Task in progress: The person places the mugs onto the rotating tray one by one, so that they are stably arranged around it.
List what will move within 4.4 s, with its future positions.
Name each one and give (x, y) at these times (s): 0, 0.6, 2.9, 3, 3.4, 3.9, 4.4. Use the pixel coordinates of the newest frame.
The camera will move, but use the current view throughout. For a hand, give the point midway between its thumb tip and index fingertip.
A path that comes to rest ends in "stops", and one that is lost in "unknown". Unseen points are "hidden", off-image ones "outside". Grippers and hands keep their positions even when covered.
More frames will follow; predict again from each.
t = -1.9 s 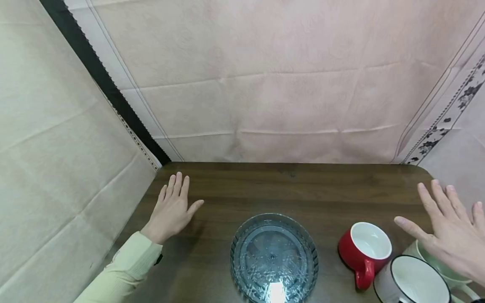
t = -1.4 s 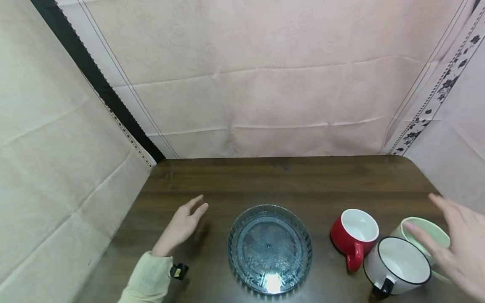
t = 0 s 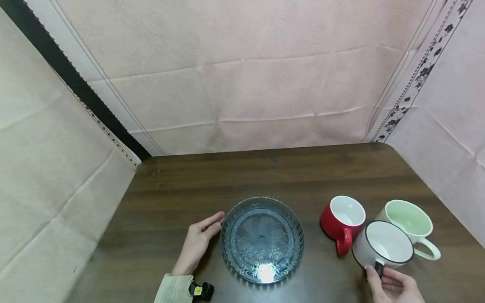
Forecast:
white mug with black rim and handle: (383, 246) (384, 247) hidden hidden hidden (338, 265) (327, 254)
right hand: (377, 268) (385, 276) unknown

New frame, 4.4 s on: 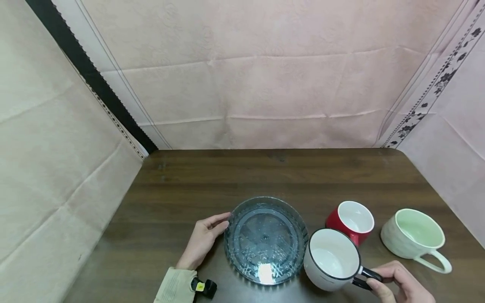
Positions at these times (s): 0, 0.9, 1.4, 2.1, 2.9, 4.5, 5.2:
white mug with black rim and handle: (332, 259) (309, 238) (300, 229) (291, 223) (284, 216) (276, 209) (275, 208)
right hand: (368, 277) (339, 255) (327, 244) (315, 237) (306, 230) (297, 221) (294, 220)

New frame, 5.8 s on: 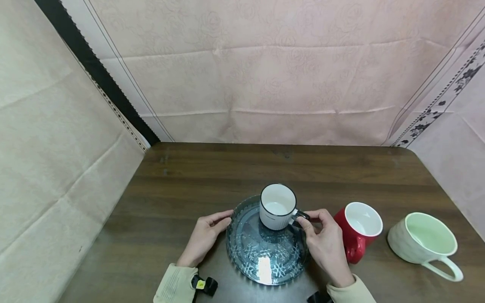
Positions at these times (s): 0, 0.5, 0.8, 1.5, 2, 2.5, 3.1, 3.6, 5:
right hand: (299, 218) (299, 217) (304, 218) (359, 244) (361, 249) (360, 249) (360, 248) (361, 248) (373, 251)

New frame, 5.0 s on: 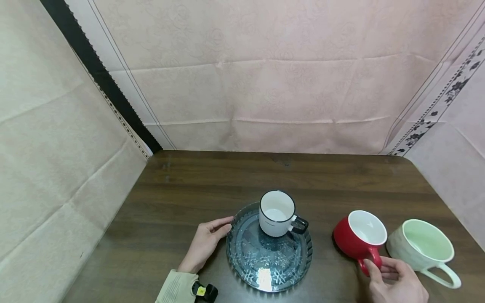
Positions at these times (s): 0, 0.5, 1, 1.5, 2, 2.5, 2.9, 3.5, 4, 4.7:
red mug with white interior: (360, 236) (362, 235) (357, 236) (355, 239) (349, 243) (338, 245) (329, 246) (317, 246) (309, 247) (300, 245)
right hand: (372, 258) (379, 260) (382, 262) (383, 263) (381, 265) (368, 266) (359, 266) (346, 266) (337, 266) (326, 262)

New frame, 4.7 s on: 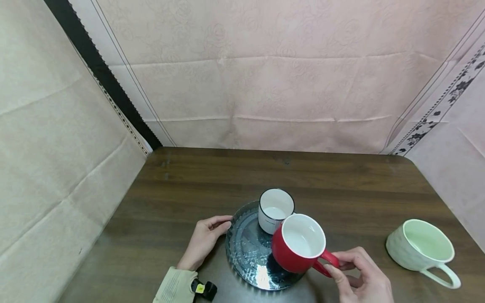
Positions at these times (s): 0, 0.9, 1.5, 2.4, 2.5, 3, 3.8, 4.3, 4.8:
red mug with white interior: (299, 243) (294, 241) (290, 243) (286, 245) (285, 245) (284, 246) (281, 246) (279, 245) (276, 244)
right hand: (325, 261) (320, 258) (317, 258) (312, 260) (311, 260) (310, 260) (306, 260) (304, 259) (302, 259)

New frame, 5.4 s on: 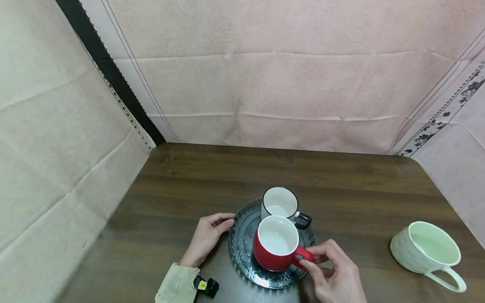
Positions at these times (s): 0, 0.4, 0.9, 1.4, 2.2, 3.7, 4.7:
red mug with white interior: (276, 243) (274, 243) (271, 242) (268, 241) (262, 241) (255, 240) (252, 237)
right hand: (301, 258) (300, 258) (295, 256) (291, 255) (285, 255) (277, 254) (274, 251)

